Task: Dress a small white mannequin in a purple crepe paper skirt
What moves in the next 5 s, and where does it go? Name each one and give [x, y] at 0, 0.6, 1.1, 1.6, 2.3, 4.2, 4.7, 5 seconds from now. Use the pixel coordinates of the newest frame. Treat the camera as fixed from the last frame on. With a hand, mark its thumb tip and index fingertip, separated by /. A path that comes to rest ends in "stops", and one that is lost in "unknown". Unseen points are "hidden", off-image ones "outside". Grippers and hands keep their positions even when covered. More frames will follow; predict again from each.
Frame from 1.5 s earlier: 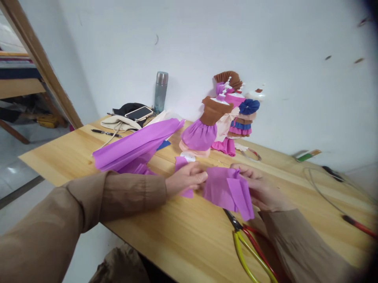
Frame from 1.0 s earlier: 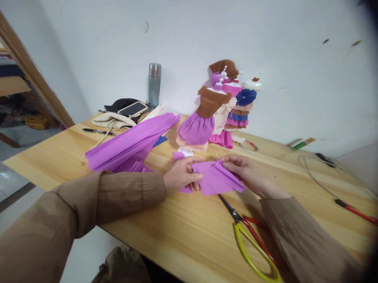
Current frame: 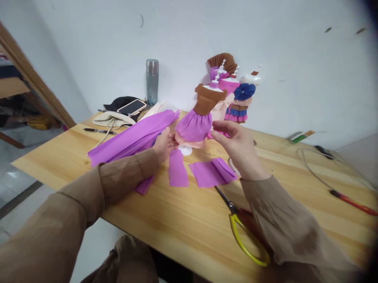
small mannequin with brown top and purple skirt: [200, 116] [201, 117] [199, 117] [199, 117] [201, 117] [202, 116] [204, 118] [210, 119]
left hand: [169, 127]/[177, 135] [212, 117]/[210, 107] [210, 114]/[210, 104] [209, 112]/[208, 104] [211, 113]/[210, 105] [211, 114]/[213, 104] [209, 119]/[213, 110] unknown
right hand: [211, 133]/[213, 125] [206, 139]/[211, 138] [204, 134]/[212, 135] [203, 138]/[208, 132] [203, 140]/[209, 131] [196, 142]/[207, 128] [192, 146]/[208, 130] [217, 135]/[219, 128]

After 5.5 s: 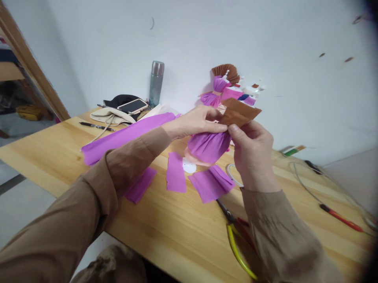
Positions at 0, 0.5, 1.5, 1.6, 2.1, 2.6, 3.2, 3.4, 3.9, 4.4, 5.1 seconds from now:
small mannequin with brown top and purple skirt: [224, 128] [268, 121] [282, 121] [282, 120] [279, 122] [310, 131] [315, 133] [317, 134] [304, 133] [306, 131] [252, 136]
left hand: [230, 129]/[233, 128] [215, 137]/[205, 143] [229, 127]/[223, 140] [231, 130]/[222, 137] [223, 135]/[217, 138] [250, 129]/[234, 151] [245, 136]/[233, 154] [247, 144]/[233, 155] [237, 151]/[222, 151] [236, 142]/[230, 154] [242, 135]/[242, 136]
right hand: [226, 126]/[230, 117] [283, 122]/[276, 110] [305, 119]/[302, 106] [305, 121]/[301, 106] [305, 121]/[297, 106] unknown

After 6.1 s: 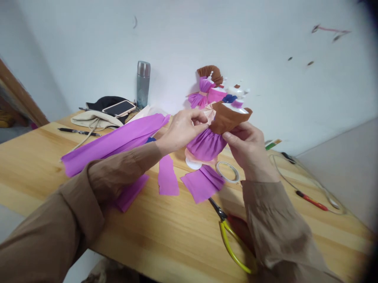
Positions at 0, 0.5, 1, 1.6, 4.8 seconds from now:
left hand: [206, 125]/[207, 128] [210, 128]/[218, 124] [211, 124]/[216, 124] [175, 144]/[174, 142] unknown
right hand: [222, 135]/[222, 122] [222, 132]/[224, 120] [223, 132]/[223, 120] [229, 131]/[226, 120] [262, 170]/[261, 169]

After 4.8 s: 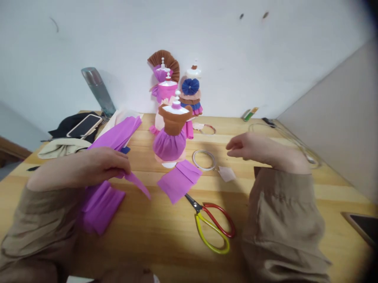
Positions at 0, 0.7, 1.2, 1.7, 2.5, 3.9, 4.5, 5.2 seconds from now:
narrow purple crepe paper piece: hidden [120, 163] [108, 172] stops
pale cream paper strip: [227, 174] [224, 164] [173, 174] [177, 170] [173, 140] stops
right hand: [230, 155]/[229, 154] [221, 166]/[223, 165] [169, 172]/[180, 170] [190, 163]/[186, 167] [185, 139]/[191, 139] [189, 141]/[191, 146] [190, 141]/[191, 140] [195, 143]/[195, 140]

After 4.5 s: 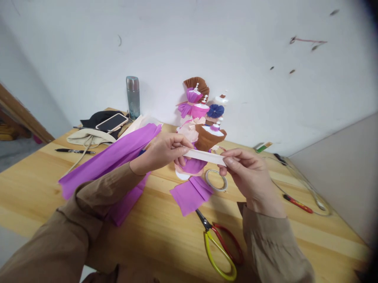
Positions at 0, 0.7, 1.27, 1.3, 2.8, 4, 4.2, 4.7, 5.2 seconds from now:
pale cream paper strip: [205, 156] [209, 157] [206, 154] [206, 154] [202, 153] stops
left hand: [190, 152]/[192, 151] [197, 153]/[196, 151] [192, 152]/[195, 147] [192, 152]/[195, 146] [187, 148]/[186, 153] [187, 145]/[188, 148] [188, 145]/[189, 147] [191, 143]/[190, 146] [194, 141]/[195, 145]
right hand: [223, 158]/[222, 158] [231, 162]/[228, 159] [221, 157]/[221, 153] [220, 157]/[220, 153] [215, 157]/[216, 161] [213, 150]/[214, 153] [211, 149]/[212, 152] [211, 149]/[213, 151] [209, 147]/[208, 146]

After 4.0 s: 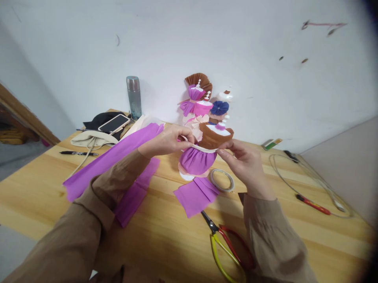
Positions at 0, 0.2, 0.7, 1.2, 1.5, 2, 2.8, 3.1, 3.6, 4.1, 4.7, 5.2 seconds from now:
small mannequin with brown top and purple skirt: [205, 149] [205, 149] [205, 149] [205, 149] [205, 148] [205, 148] [206, 150] [203, 149] [195, 154] [198, 157] [203, 157] [202, 157]
pale cream paper strip: [204, 149] [204, 149] [205, 150] [205, 151] [205, 150] [205, 149] [207, 151] [203, 150] [197, 160] stops
left hand: [190, 145]/[191, 148] [191, 144]/[192, 147] [194, 143]/[194, 145] [197, 140]/[199, 144] [200, 140]/[206, 138] [200, 141]/[196, 142] [203, 151]/[203, 147] [209, 154]/[207, 140] [191, 161]/[199, 146] [191, 165]/[197, 149] [197, 164]/[201, 148] [194, 162]/[199, 151]
right hand: [217, 150]/[219, 152] [216, 149]/[217, 151] [216, 148]/[218, 150] [214, 147]/[212, 145] [212, 146]/[211, 145] [213, 147]/[211, 144] [213, 147]/[211, 145] [212, 148]/[212, 151] [210, 159]/[212, 159] [209, 157]/[214, 166] [203, 155]/[207, 157] [204, 154]/[207, 159]

